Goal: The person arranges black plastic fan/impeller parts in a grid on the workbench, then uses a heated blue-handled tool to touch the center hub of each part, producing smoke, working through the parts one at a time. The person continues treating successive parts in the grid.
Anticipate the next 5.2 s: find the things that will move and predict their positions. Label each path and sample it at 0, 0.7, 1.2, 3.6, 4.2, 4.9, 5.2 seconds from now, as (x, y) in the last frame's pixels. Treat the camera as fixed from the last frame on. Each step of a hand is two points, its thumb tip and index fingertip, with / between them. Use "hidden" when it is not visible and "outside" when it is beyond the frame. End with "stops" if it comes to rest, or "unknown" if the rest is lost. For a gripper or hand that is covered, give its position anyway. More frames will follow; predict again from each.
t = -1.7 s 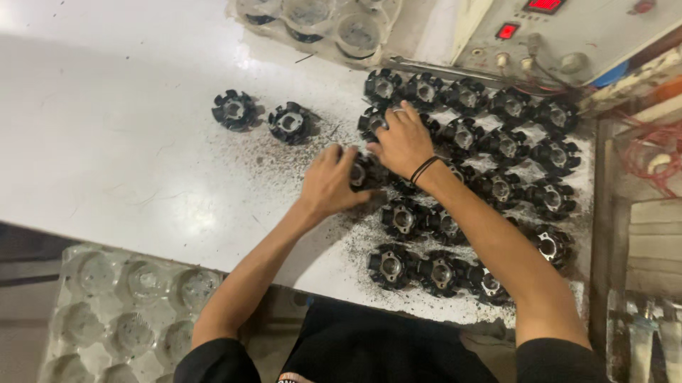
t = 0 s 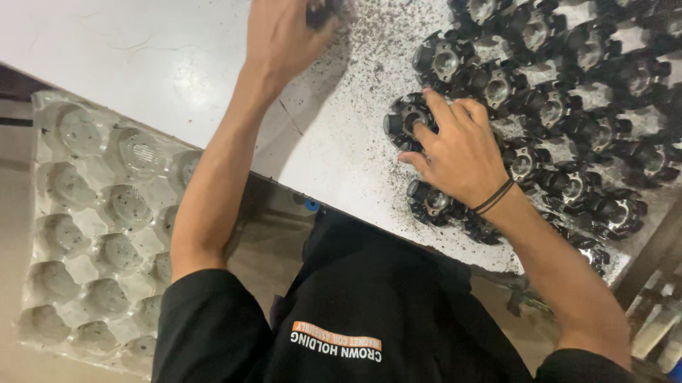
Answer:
right hand: (402, 160)/(418, 127) (407, 157)/(417, 128) (404, 144)/(415, 121) (486, 324)/(454, 318) (461, 332)/(432, 330) (490, 327)/(465, 325) (499, 306)/(481, 304)

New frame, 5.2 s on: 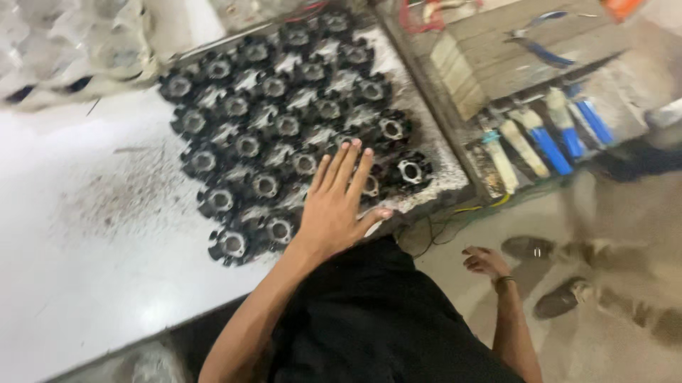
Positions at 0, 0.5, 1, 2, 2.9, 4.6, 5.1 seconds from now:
thin silver solder wire: hidden hidden hidden hidden hidden (262, 157) (298, 207)
left hand: (385, 212)/(361, 151) (247, 315)/(258, 321) (238, 323)/(248, 316) (265, 316)/(269, 321) (277, 361)/(239, 359) outside unknown
right hand: (459, 239)/(454, 250) (456, 270)/(443, 263) (414, 275)/(395, 266) (369, 295)/(362, 287) (349, 273)/(347, 267) unknown

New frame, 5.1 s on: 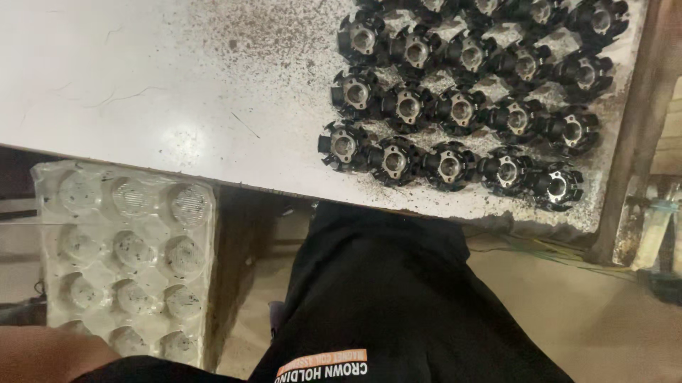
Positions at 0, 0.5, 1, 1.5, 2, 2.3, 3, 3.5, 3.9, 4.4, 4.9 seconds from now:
thin silver solder wire: (397, 144) (401, 217) (418, 239) (508, 253) (538, 255) (555, 266) hidden hidden hidden hidden (430, 202)
blue-handled soldering iron: hidden hidden outside outside outside outside (611, 206) (624, 298) (619, 284) (663, 282) (636, 226)

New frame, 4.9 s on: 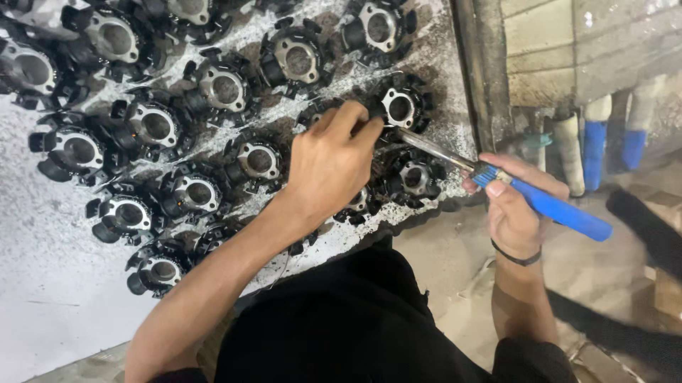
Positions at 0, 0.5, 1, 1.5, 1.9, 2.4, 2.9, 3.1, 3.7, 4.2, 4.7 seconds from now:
thin silver solder wire: (286, 266) (281, 237) (277, 208) (278, 208) (283, 204) (251, 211) (269, 168) (271, 172) (278, 166) (260, 126) (270, 143)
blue-handled soldering iron: (504, 183) (514, 172) (499, 105) (500, 71) (500, 64) (530, 43) outside outside outside outside outside
left hand: (357, 139)/(372, 125) (366, 148)/(386, 126) (330, 53)/(353, 34) (337, 64)/(352, 48) (338, 59)/(368, 39) (335, 12)/(347, 13) outside outside outside outside outside
right hand: (497, 187)/(485, 161) (483, 170)/(482, 136) (490, 103)/(480, 85) (478, 69)/(476, 50) (478, 58)/(475, 39) (524, 18)/outside outside outside outside outside outside

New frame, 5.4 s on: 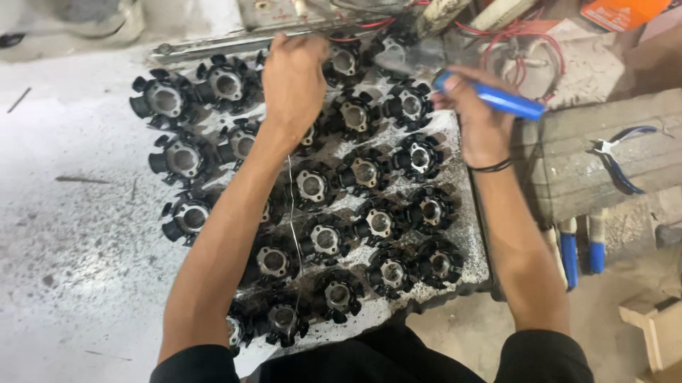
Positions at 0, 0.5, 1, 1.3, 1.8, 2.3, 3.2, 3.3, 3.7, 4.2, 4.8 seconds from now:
thin silver solder wire: (293, 221) (296, 229) (301, 225) (283, 260) (289, 259) (270, 305) (267, 352) (266, 352) hidden hidden hidden
blue-handled soldering iron: (467, 89) (425, 84) (457, 67) (441, 154) (441, 134) (458, 204) (458, 192) (478, 211) (463, 278) (461, 285) (462, 276)
left hand: (315, 63)/(329, 54) (318, 77)/(325, 69) (313, 64)/(317, 58) (316, 131)/(331, 116) (330, 142)/(342, 126) (326, 161)/(338, 144) (344, 197)/(353, 177) (336, 198)/(344, 185) (345, 246)/(358, 230) (353, 246)/(360, 234) (355, 245)/(363, 234)
right hand: (458, 77)/(455, 67) (408, 81)/(406, 68) (440, 65)/(434, 66) (432, 152)/(429, 136) (419, 130)/(419, 121) (450, 194)/(445, 179) (446, 191)/(443, 178) (459, 207)/(452, 193) (454, 276)/(452, 255) (441, 279)/(445, 256) (444, 269)/(447, 249)

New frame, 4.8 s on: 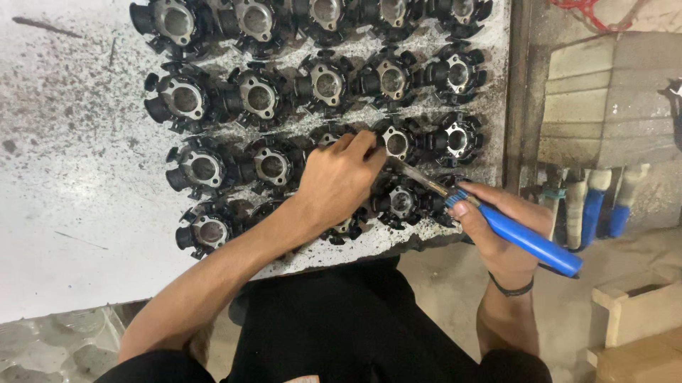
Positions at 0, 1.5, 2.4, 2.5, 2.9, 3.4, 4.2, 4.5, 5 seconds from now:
thin silver solder wire: hidden (270, 268) (217, 287) (218, 285) (222, 282) hidden hidden (182, 280) (210, 262)
blue-handled soldering iron: (480, 213) (472, 287) (419, 288) (419, 289) (416, 295) (436, 224) (446, 192) (434, 143) (423, 134)
left hand: (365, 167)/(375, 155) (372, 228)/(383, 212) (297, 249)/(315, 228) (302, 248)/(319, 228) (308, 255)/(324, 228) (301, 181)/(312, 160) (292, 189)/(302, 172) (272, 96)/(284, 80) (301, 105)/(310, 96)
right hand: (460, 203)/(468, 183) (454, 276)/(464, 257) (410, 287)/(414, 264) (406, 286)/(411, 264) (398, 289)/(407, 264) (424, 222)/(429, 201) (426, 185)/(429, 169) (426, 145)/(432, 128) (405, 128)/(411, 111)

